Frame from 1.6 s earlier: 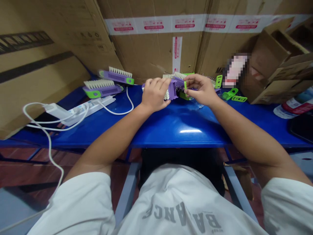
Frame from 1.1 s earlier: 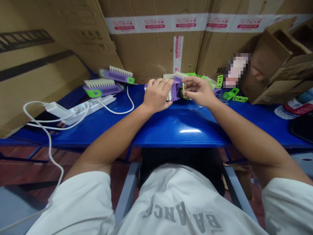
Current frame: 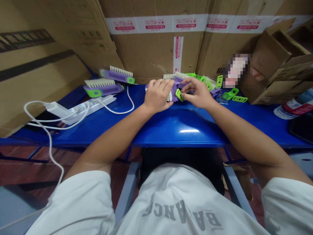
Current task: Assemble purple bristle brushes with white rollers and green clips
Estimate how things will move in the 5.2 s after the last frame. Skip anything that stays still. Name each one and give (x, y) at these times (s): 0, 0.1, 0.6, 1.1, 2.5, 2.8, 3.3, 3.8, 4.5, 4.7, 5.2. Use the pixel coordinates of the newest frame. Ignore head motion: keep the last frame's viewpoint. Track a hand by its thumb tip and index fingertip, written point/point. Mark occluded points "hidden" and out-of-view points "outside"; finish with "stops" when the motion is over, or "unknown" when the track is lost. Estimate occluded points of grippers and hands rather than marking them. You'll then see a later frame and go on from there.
right hand: (176, 98)/(180, 86) (176, 101)/(180, 87) (178, 101)/(178, 93) (178, 98)/(180, 91) (176, 98)/(180, 92) (177, 98)/(180, 93) (177, 99)/(180, 92) (177, 100)/(181, 89) (176, 101)/(181, 89) (176, 101)/(183, 94) (175, 102)/(181, 96)

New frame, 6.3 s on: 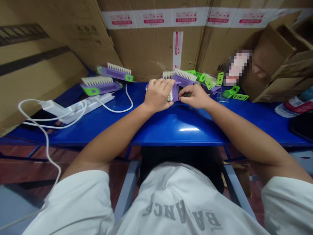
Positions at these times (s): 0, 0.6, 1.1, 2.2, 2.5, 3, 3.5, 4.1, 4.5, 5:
purple brush with white bristles: (167, 91) (166, 90) (161, 85) stops
green plastic clip: (178, 92) (174, 87) (170, 83) (171, 83) (170, 83) (170, 83) (170, 83) stops
white roller: hidden hidden hidden hidden hidden hidden hidden hidden (206, 76) (200, 81)
left hand: (170, 101)/(175, 82) (169, 99)/(173, 79) (166, 95)/(166, 70) (167, 95)/(167, 71) (168, 94)/(167, 72) (170, 93)/(164, 71) (167, 94)/(166, 71) stops
right hand: (180, 99)/(177, 100) (181, 102)/(175, 99) (183, 95)/(179, 89) (196, 101)/(199, 97) (195, 98)/(199, 96) (219, 85)/(218, 85) (217, 80)/(213, 77) (201, 88)/(201, 83) (199, 87)/(201, 85) (201, 84)/(204, 80)

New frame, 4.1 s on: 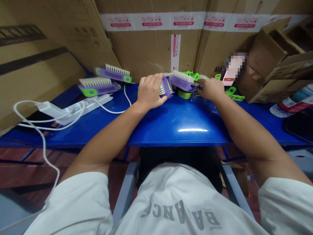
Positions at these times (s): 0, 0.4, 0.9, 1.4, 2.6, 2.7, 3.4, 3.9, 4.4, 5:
purple brush with white bristles: (161, 87) (161, 87) (160, 87) (161, 87) (162, 89) (162, 89) (164, 91) stops
white roller: hidden (203, 78) (197, 82) (201, 70) (207, 83) (207, 83) (194, 88) (186, 87) (182, 90) (181, 91)
left hand: (167, 97)/(165, 74) (166, 97)/(166, 74) (166, 97)/(166, 74) (166, 97)/(167, 74) (167, 100)/(169, 77) (167, 100)/(169, 77) (168, 101)/(170, 81) (168, 100)/(171, 81) stops
right hand: (198, 89)/(199, 84) (196, 88)/(198, 86) (198, 85)/(201, 81) (206, 71)/(204, 67) (200, 66)/(197, 76) (200, 66)/(198, 78) (190, 66)/(188, 84) (181, 93)/(186, 82) (178, 95)/(181, 86) (177, 96)/(180, 87)

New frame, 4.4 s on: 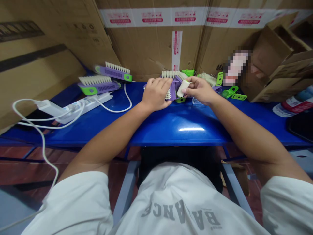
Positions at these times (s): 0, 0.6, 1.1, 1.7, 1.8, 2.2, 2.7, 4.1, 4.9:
right hand: (179, 93)/(183, 84) (178, 94)/(181, 86) (177, 96)/(180, 88) (177, 91)/(177, 91) (177, 92)/(178, 92) (176, 94)/(177, 93) (175, 94)/(176, 94) (176, 95)/(174, 91) (177, 95)/(178, 87)

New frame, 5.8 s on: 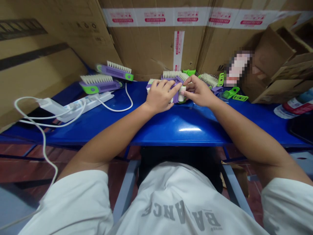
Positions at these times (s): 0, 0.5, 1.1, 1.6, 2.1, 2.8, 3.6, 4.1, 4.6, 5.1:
right hand: (179, 94)/(179, 85) (179, 96)/(180, 88) (178, 105)/(179, 87) stops

